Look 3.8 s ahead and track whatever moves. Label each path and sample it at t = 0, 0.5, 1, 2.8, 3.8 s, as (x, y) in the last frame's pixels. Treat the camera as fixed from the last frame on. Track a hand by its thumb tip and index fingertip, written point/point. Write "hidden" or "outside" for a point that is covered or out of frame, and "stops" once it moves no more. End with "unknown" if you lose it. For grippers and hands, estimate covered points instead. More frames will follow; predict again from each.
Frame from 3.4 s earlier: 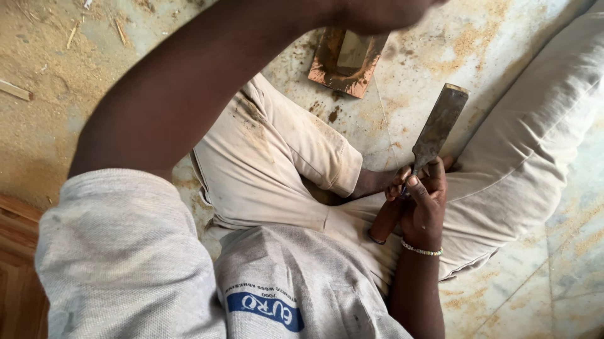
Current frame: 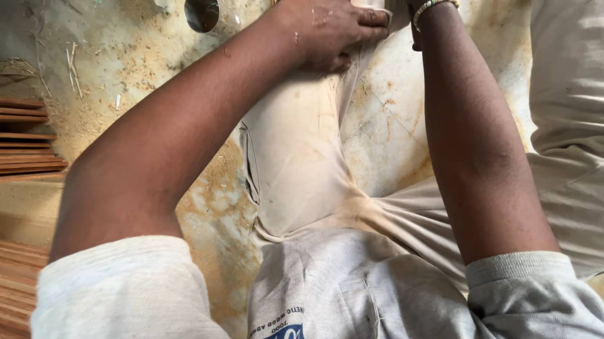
wide chisel with wooden handle: hidden hidden outside (390, 64) outside
left hand: (349, 58)/(383, 30) (321, 53)/(338, 14) (320, 85)/(330, 35) (371, 209)/(393, 153) (269, 130)/(252, 87)

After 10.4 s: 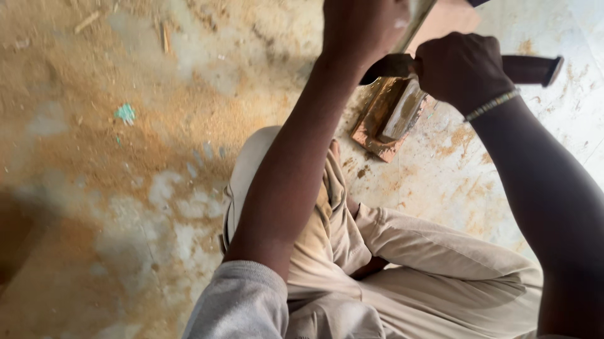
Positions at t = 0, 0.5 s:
wide chisel with wooden handle: (453, 68) (519, 111)
right hand: (419, 61)/(436, 74) (504, 99)/(506, 108)

